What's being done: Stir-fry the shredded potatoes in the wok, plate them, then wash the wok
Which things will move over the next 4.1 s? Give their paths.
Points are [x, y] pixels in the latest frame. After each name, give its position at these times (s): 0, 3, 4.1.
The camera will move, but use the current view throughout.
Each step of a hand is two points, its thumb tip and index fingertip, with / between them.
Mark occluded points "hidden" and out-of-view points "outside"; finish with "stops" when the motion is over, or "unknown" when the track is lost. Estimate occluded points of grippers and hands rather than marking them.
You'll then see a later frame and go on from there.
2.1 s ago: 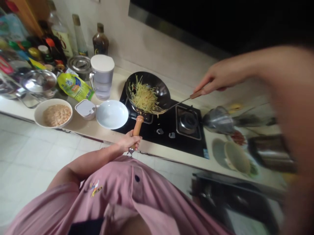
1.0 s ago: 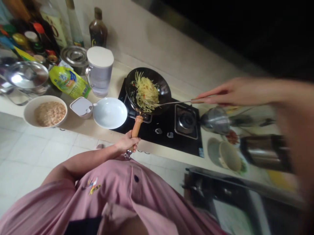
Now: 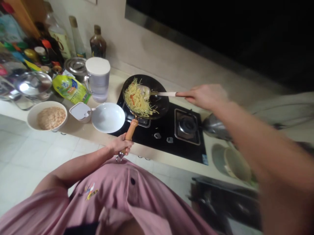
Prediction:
metal spatula with wooden handle: [166, 94] [162, 100] hidden
right hand: [186, 97]/[180, 94] [186, 106]/[180, 103] unknown

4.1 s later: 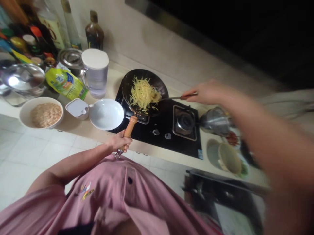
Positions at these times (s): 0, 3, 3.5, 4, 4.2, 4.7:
metal spatula with wooden handle: hidden hidden [166, 96] [172, 97] [174, 94] [171, 83]

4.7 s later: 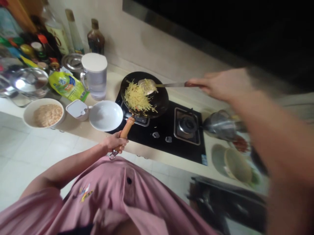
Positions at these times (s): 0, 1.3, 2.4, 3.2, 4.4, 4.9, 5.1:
black wok with wooden handle: [145, 95] [143, 94] [143, 95] [143, 95] [138, 99] stops
metal spatula with wooden handle: [169, 85] [163, 110] [154, 105] [152, 105] [140, 119] stops
shredded potatoes: [138, 97] [137, 97] [139, 97] [138, 97] [127, 108] [127, 108] [129, 106]
right hand: [194, 87]/[187, 83] [184, 106]/[182, 104] [161, 118]/[158, 120] [160, 121]/[157, 122] [156, 138]/[159, 138] unknown

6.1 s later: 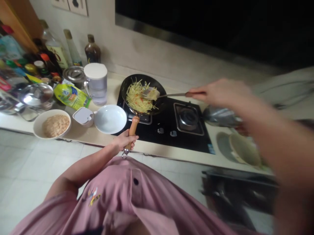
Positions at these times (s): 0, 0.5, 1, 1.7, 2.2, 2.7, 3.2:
metal spatula with wooden handle: [173, 95] [166, 87] [170, 107] [155, 110] [161, 111] [166, 110] [167, 107]
white plate: [110, 119] [110, 119] [110, 119] [110, 119] [110, 119] [110, 126] [105, 127]
left hand: [142, 137]/[134, 134] [140, 138]/[133, 134] [139, 138]/[134, 135] [110, 131]/[111, 134] [109, 129]/[104, 125] [107, 138]/[102, 130] [99, 140]/[94, 133]
right hand: [189, 98]/[191, 93] [184, 90]/[181, 89] [179, 104]/[180, 102] [163, 117]/[162, 112] [172, 121]/[170, 114] [176, 119]/[174, 112] [180, 117]/[177, 110]

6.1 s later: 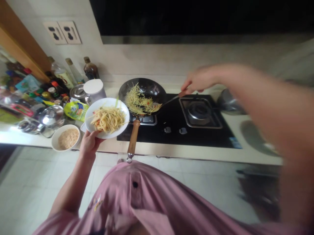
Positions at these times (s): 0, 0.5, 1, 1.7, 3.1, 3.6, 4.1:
metal spatula with wooden handle: hidden [170, 103] [180, 97] [198, 86] [191, 93] [176, 96] [173, 106]
white plate: [107, 118] [107, 114] [138, 116] [183, 122] hidden [181, 119] [181, 116]
shredded potatoes: hidden [138, 101] [138, 93] [138, 93] [138, 93] [138, 93] [141, 101]
left hand: [101, 130]/[97, 122] [98, 124]/[95, 116] [123, 124]/[123, 117] [180, 127]/[174, 121] unknown

